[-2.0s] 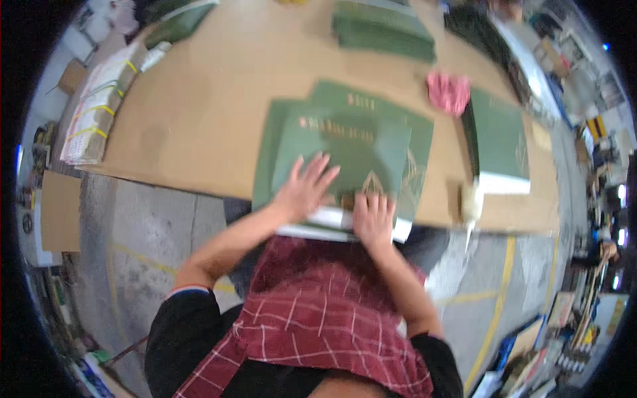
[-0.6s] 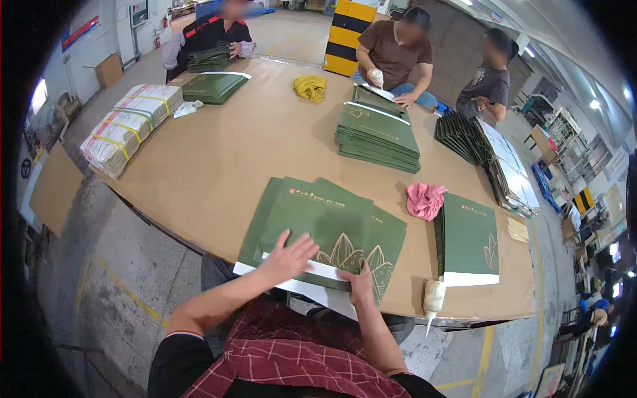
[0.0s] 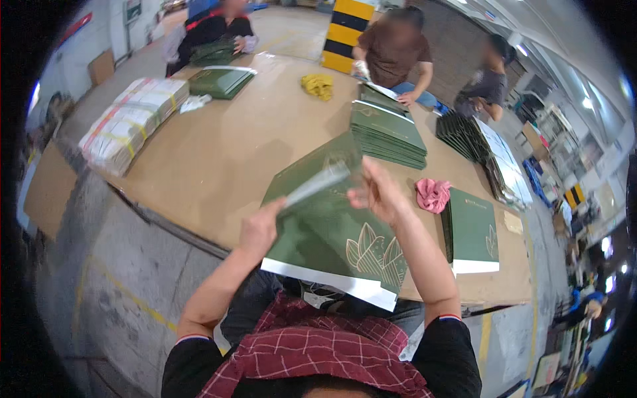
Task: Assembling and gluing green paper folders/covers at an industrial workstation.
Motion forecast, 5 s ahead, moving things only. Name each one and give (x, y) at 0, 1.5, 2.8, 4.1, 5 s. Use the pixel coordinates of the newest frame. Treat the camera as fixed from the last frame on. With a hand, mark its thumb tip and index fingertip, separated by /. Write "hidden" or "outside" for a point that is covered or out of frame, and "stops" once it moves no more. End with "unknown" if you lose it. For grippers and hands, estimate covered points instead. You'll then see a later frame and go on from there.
green paper bag with gold leaf print: (317, 179) (173, 150) (165, 160) (166, 148) (163, 140)
left hand: (276, 217)/(280, 201) (167, 171)/(164, 168) (160, 166)/(153, 163) (160, 164)/(151, 163) (197, 186)/(228, 178)
right hand: (364, 166)/(358, 160) (198, 165)/(196, 151) (160, 146)/(164, 133) (205, 181)/(205, 167) (278, 200)/(274, 194)

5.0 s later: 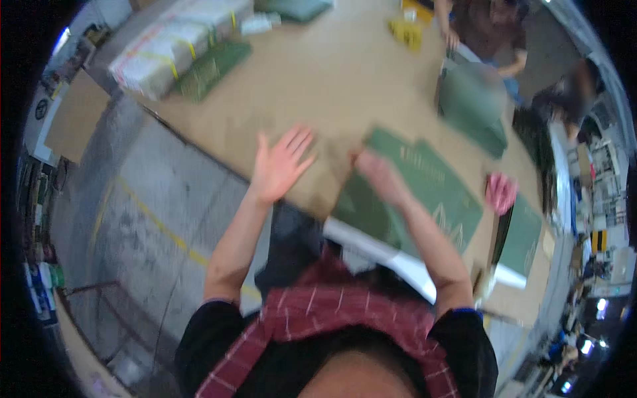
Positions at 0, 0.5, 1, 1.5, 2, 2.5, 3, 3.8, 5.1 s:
green paper bag with gold leaf print: (403, 207) (403, 207) (396, 206) (409, 218) (463, 260) (449, 263) (435, 251) (434, 252) (438, 246)
left hand: (259, 131)/(298, 125) (401, 238)/(420, 231) (347, 251)/(346, 219) (340, 249)/(347, 221) (400, 283)/(420, 260) (399, 290)/(419, 271) (382, 255)/(399, 242) (396, 242)/(396, 236) (371, 252)/(392, 237)
right hand: (359, 165)/(351, 154) (402, 225)/(405, 201) (392, 148)/(399, 144) (414, 147)/(419, 152) (472, 179)/(478, 179) (461, 178)/(468, 182) (442, 160)/(448, 162) (406, 218)/(415, 218) (420, 187)/(419, 188)

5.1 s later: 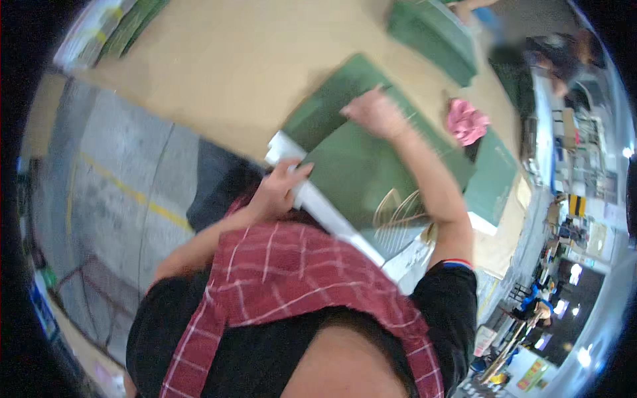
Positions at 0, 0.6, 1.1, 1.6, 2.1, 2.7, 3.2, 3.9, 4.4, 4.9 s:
green paper bag with gold leaf print: (370, 177) (370, 190) (368, 188) (347, 169) (342, 172) (347, 159) (343, 158) (342, 165) (336, 160) (333, 152)
left hand: (288, 185)/(309, 167) (323, 175)/(319, 163) (346, 190)/(354, 168) (341, 179)/(354, 153) (348, 152)/(352, 128) (337, 148)/(336, 121) (338, 144)/(337, 118) (336, 145)/(335, 119) (334, 145)/(333, 119) (305, 152)/(321, 136)
right hand: (350, 109)/(352, 110) (361, 106)/(368, 109) (354, 101)/(363, 85) (345, 79)/(361, 68) (401, 109)/(422, 99) (406, 126)/(415, 133) (411, 125)/(415, 128) (358, 208)/(382, 196) (385, 126)/(404, 118) (353, 233)/(357, 200)

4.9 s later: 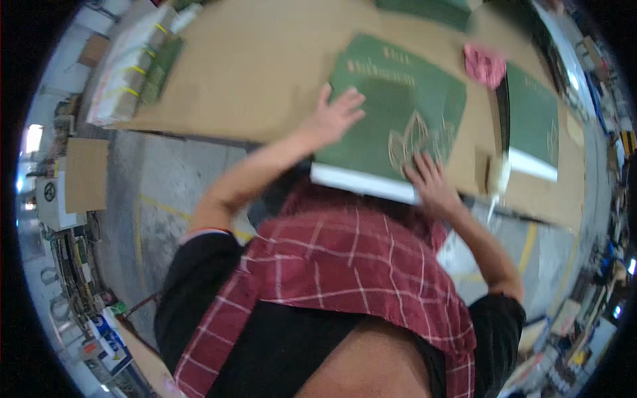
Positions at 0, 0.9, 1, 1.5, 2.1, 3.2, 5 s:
green paper bag with gold leaf print: (374, 124) (385, 134) (389, 125) (391, 116) (390, 116) (387, 125) (413, 111)
left hand: (349, 131)/(358, 112) (328, 168)/(340, 147) (342, 162)/(339, 129) (415, 167)/(425, 139) (401, 162)/(413, 142) (300, 143)/(296, 127) (346, 149)/(354, 137)
right hand: (416, 203)/(411, 167) (430, 193)/(425, 177) (426, 183)/(430, 170) (425, 157)/(430, 166) (421, 133)/(426, 120) (435, 193)/(432, 178) (364, 135)/(370, 123)

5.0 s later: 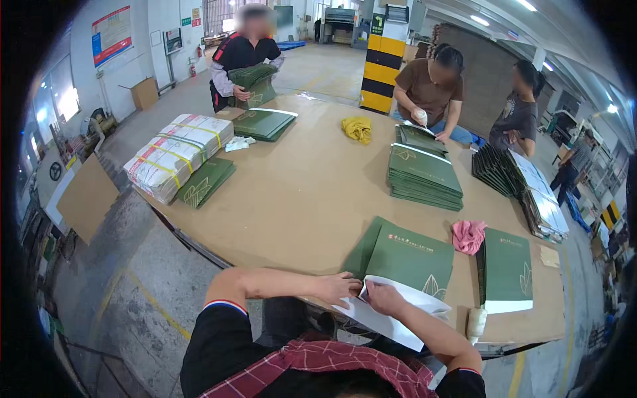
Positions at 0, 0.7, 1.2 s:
left hand: (349, 307)/(356, 298) (337, 286)/(341, 279) (375, 279)/(379, 270)
right hand: (365, 297)/(371, 288) (363, 292)/(362, 289) (372, 313)/(369, 302)

